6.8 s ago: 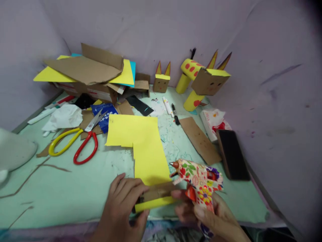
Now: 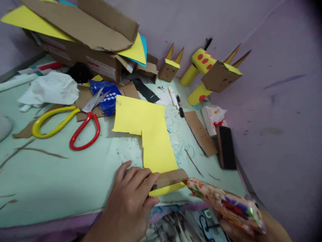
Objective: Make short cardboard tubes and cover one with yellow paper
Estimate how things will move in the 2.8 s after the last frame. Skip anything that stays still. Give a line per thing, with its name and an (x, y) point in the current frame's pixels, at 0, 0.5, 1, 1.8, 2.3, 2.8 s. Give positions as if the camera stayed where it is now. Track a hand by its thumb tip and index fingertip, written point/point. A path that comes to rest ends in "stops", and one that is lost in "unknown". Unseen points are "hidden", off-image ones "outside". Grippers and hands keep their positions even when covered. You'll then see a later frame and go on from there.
L-shaped yellow paper sheet: (150, 128) (151, 127) (154, 127) (155, 128) (157, 128) (159, 129)
floral patterned glue gun: hidden (236, 203) (232, 200) (204, 140) stops
left hand: (154, 189)/(161, 177) (153, 194)/(157, 175) (154, 192)/(159, 175) (158, 193)/(158, 175) (160, 192)/(159, 175) (158, 192)/(158, 172)

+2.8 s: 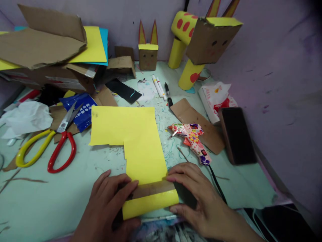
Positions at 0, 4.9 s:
cardboard tube with yellow paper wrap: (150, 198) (157, 167)
L-shaped yellow paper sheet: (136, 134) (142, 127)
left hand: (135, 209)/(136, 185) (142, 176)/(149, 158)
right hand: (172, 209)/(167, 180) (178, 156)/(166, 131)

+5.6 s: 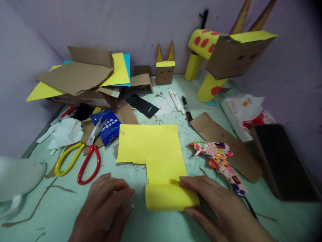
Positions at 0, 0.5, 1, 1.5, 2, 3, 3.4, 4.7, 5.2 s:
cardboard tube with yellow paper wrap: (172, 196) (171, 198) (170, 200) (169, 202) (160, 197) (163, 209) (178, 208) (162, 197) (164, 199)
L-shaped yellow paper sheet: (158, 149) (155, 150) (153, 151) (150, 151) (143, 151) (144, 158) (161, 155) (146, 152) (142, 154)
left hand: (126, 204)/(130, 194) (117, 187)/(122, 182) (112, 191)/(117, 188) (142, 211)/(139, 188) (145, 204)/(150, 193) (137, 209)/(147, 211) (137, 213)/(134, 193) unknown

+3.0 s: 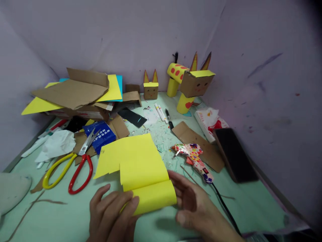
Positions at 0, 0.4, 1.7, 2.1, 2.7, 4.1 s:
cardboard tube with yellow paper wrap: (151, 198) (162, 194) (150, 186) (151, 189) (153, 199) (144, 183)
L-shaped yellow paper sheet: (135, 159) (149, 155) (137, 153) (134, 154) (121, 159) (113, 157)
left hand: (129, 205)/(138, 201) (130, 205)/(127, 190) unknown
right hand: (178, 219)/(165, 172) (176, 206)/(172, 181) (163, 191)/(155, 175) (163, 194)/(158, 172) (163, 196)/(157, 180) (149, 175)/(147, 164)

